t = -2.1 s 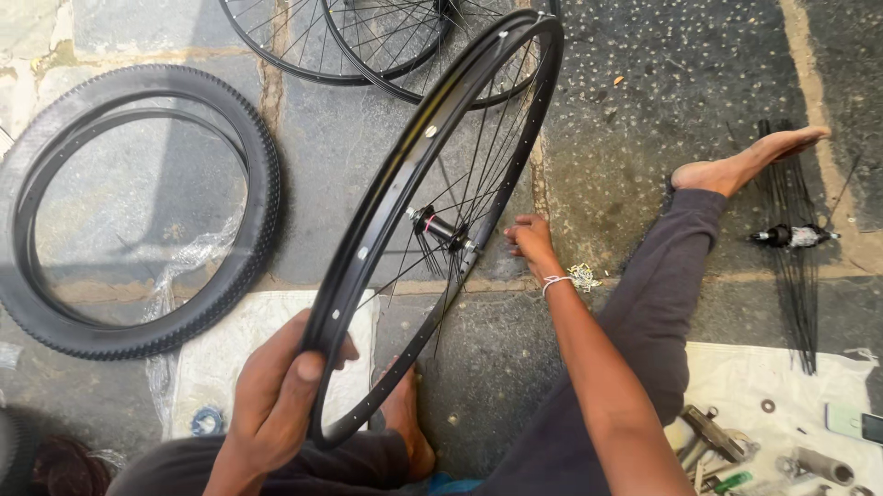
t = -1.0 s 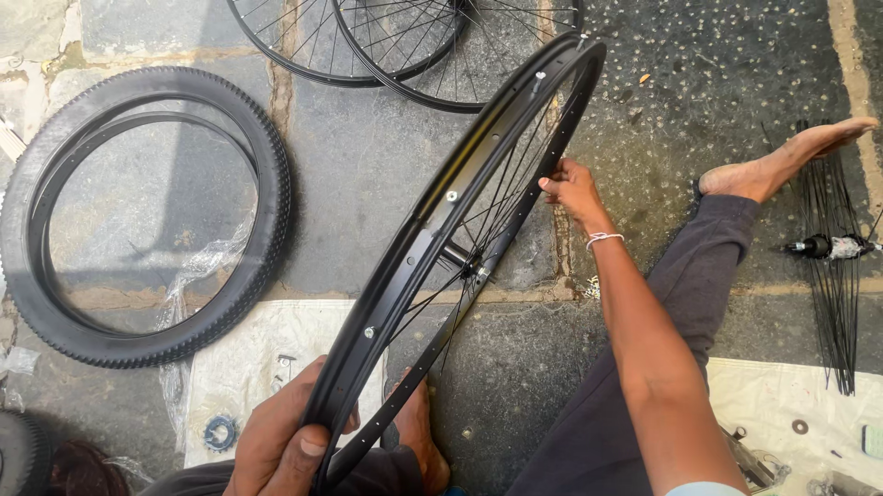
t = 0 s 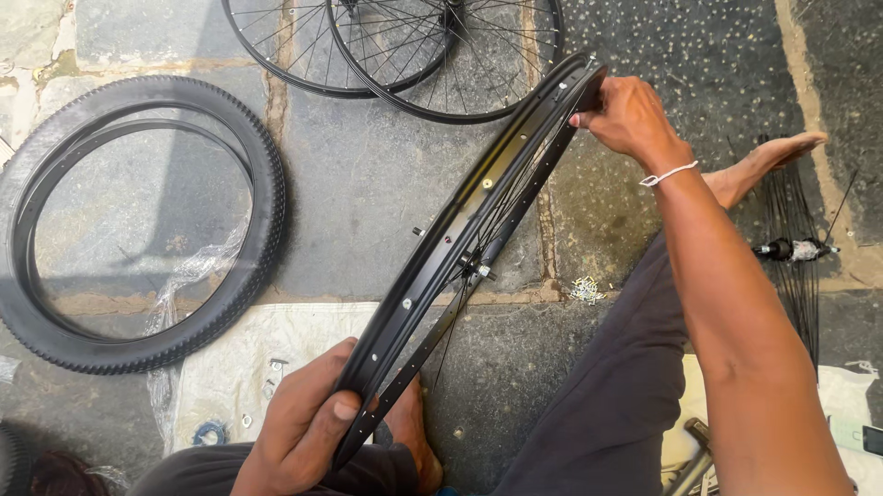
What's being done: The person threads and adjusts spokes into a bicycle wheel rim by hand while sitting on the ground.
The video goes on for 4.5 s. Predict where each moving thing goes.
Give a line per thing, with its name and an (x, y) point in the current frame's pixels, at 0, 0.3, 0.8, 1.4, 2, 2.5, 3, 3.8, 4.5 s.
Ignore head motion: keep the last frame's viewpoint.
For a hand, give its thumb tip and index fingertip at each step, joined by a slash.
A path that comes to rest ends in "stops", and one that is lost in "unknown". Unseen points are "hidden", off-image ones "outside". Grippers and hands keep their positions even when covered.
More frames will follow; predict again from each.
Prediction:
partly laced black bicycle wheel: (466, 259) (461, 262) (458, 270) (445, 293) (448, 288) (468, 294) (478, 295) (429, 284) (441, 287)
left hand: (348, 400)/(372, 388) (352, 402)/(378, 391) (365, 388)/(384, 395) (375, 360)/(394, 364) (325, 338)/(350, 304) (301, 343)/(318, 363) (322, 353)/(371, 361) (292, 444)/(326, 460) (308, 455)/(341, 462)
right hand: (575, 122)/(591, 111) (581, 86)/(589, 78) (585, 66)/(589, 62) (555, 120)/(539, 72) (389, 305)/(384, 325) (381, 314)/(383, 336) (389, 331)/(373, 341) (485, 255)/(485, 251) (513, 226)/(512, 214)

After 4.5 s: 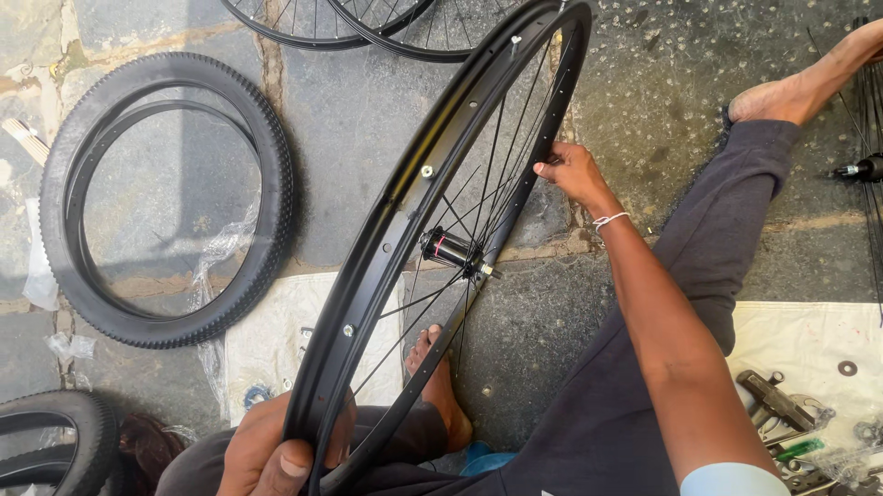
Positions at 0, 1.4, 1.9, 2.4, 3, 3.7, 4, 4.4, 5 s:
partly laced black bicycle wheel: (450, 248) (425, 283) (417, 331) (417, 323) (422, 321) (424, 327) (421, 329) (436, 288) (429, 313)
left hand: (285, 446)/(337, 443) (304, 377)/(345, 398) (286, 433)/(277, 417) (299, 408)/(297, 387) (313, 384)/(291, 377) (309, 405)/(294, 382) (320, 418)/(315, 384) (299, 368)/(300, 349) (353, 370)/(370, 270)
right hand: (537, 170)/(536, 155) (397, 371)/(381, 342) (366, 305)/(386, 323) (385, 277)/(398, 303) (400, 277)/(409, 299) (400, 288)/(414, 314) (403, 291)/(416, 317) (408, 290)/(415, 314) (435, 277)/(416, 297)

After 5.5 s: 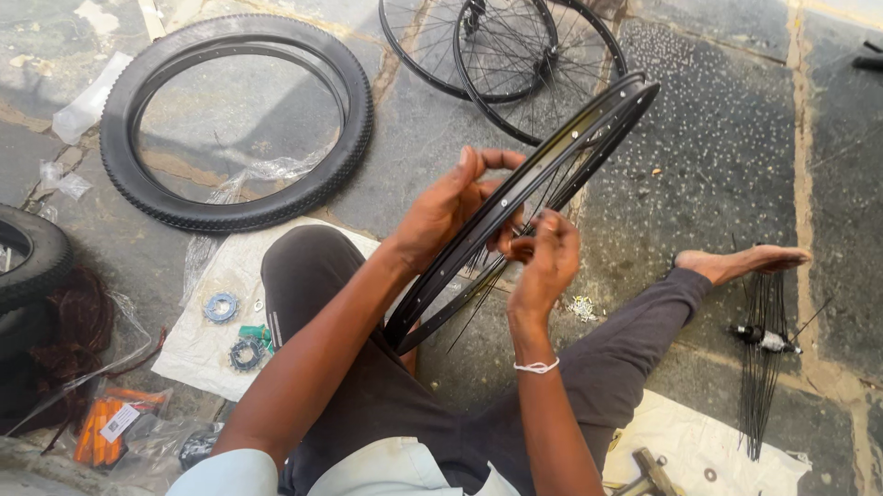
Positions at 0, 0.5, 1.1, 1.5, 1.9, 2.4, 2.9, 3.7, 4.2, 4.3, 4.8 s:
partly laced black bicycle wheel: (521, 215) (537, 211) (530, 204) (526, 201) (574, 186) (534, 197) (552, 199) (525, 203) (542, 194) (568, 193) (584, 198)
left hand: (466, 159)/(517, 172) (560, 179)/(564, 137) (526, 247)/(527, 173) (518, 241)/(522, 183) (507, 242)/(511, 184) (508, 269)/(501, 234) (535, 287)/(527, 254) (524, 290)/(514, 254) (523, 253)/(517, 204) (524, 247)/(520, 196) (547, 259)/(531, 221)
right hand: (549, 226)/(541, 222) (458, 228)/(454, 218) (463, 240)/(473, 232) (450, 227)/(458, 216) (523, 131)/(513, 126) (505, 268)/(508, 263) (512, 277)/(518, 253) (517, 236)/(517, 234) (488, 256)/(492, 238) (530, 236)/(525, 231) (553, 241)/(568, 227)

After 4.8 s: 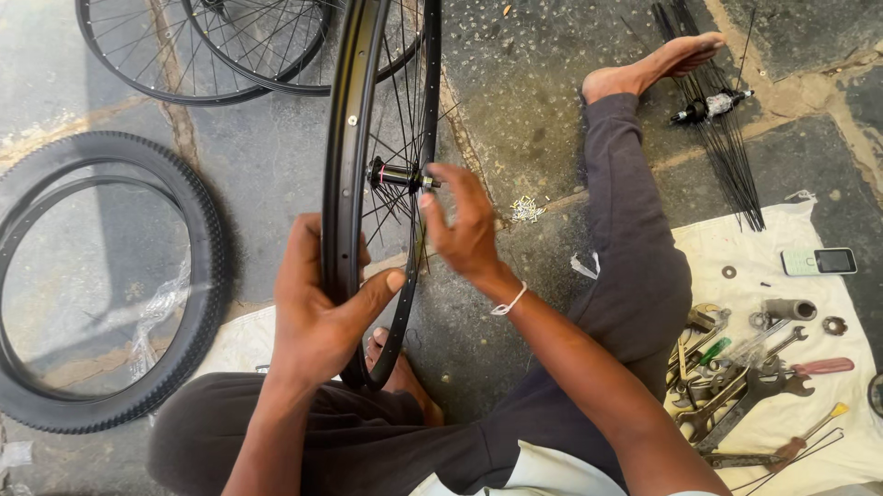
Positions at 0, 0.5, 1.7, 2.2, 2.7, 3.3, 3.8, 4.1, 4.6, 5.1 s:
partly laced black bicycle wheel: (389, 175) (350, 150) (338, 223) (333, 217) (377, 240) (384, 240) (388, 244) (390, 244) (351, 223) (348, 253)
left hand: (400, 275)/(355, 246) (381, 262)/(348, 251) (385, 301)/(371, 294) (234, 398)/(273, 374) (261, 422)/(300, 405) (284, 420)/(309, 405) (288, 425)/(317, 406) (295, 425)/(318, 408) (263, 408)/(287, 378) (202, 363)/(222, 346)
right hand: (432, 198)/(436, 170) (542, 199)/(553, 185) (378, 188)/(399, 166) (443, 202)/(438, 191) (433, 177)/(435, 170) (442, 131)/(443, 119) (454, 113)/(448, 97) (449, 95)/(445, 75) (410, 35)/(415, 5) (282, 324)/(294, 329)

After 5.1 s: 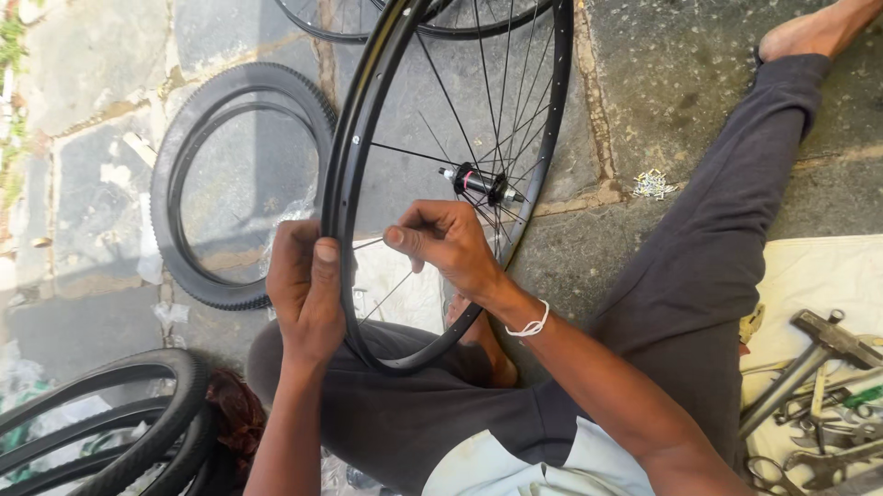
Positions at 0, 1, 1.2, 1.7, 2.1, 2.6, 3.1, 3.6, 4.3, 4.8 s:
partly laced black bicycle wheel: (462, 176) (473, 189) (472, 189) (484, 194) (481, 193) (484, 178) (471, 179) stops
left hand: (325, 242)/(341, 238) (301, 254)/(335, 263) (307, 257)/(331, 267) (332, 295)/(339, 274) (342, 289)/(345, 272) (383, 253)/(405, 187) (410, 209)/(441, 171) (415, 213)/(434, 155) (415, 209)/(423, 172) (419, 205)/(427, 171)
right hand: (392, 232)/(399, 243) (387, 249)/(411, 244) (384, 251)/(409, 247) (396, 255)/(413, 253) (406, 248)/(420, 246) (450, 219)/(431, 203) (484, 190)/(468, 182) (476, 195)/(457, 190) (479, 191)/(457, 187) (482, 190)/(464, 185)

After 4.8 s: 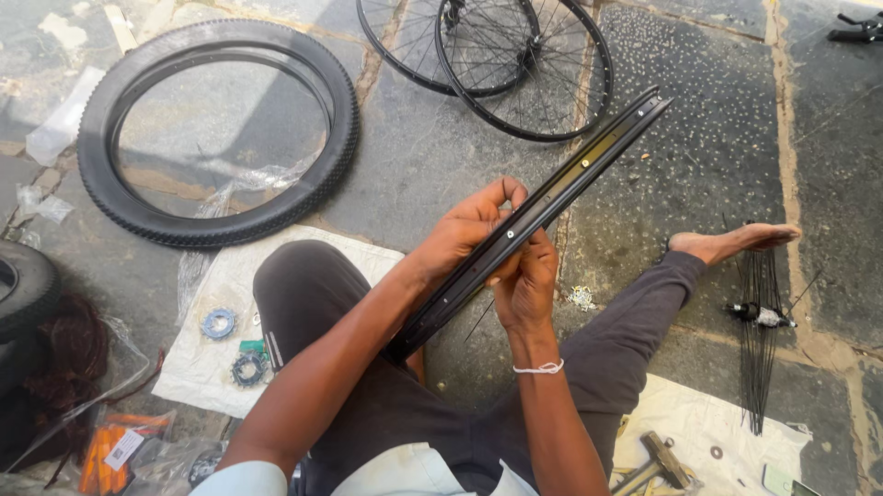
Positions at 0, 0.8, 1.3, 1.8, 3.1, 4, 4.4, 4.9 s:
partly laced black bicycle wheel: (531, 223) (538, 215) (554, 182) (567, 175) (549, 187) (579, 188) (572, 192) (570, 195)
left hand: (515, 221)/(522, 201) (455, 188)/(447, 185) (545, 251)/(530, 211) (568, 268)/(552, 237) (583, 250)/(587, 223) (512, 189)/(515, 161) (499, 191)/(502, 165) (493, 192)/(499, 167)
right hand: (521, 238)/(507, 228) (538, 203)/(522, 211) (606, 300)/(612, 302) (578, 310)/(586, 314) (582, 237)/(587, 222) (510, 212)/(498, 175) (503, 192)/(474, 184) (498, 199)/(468, 191)

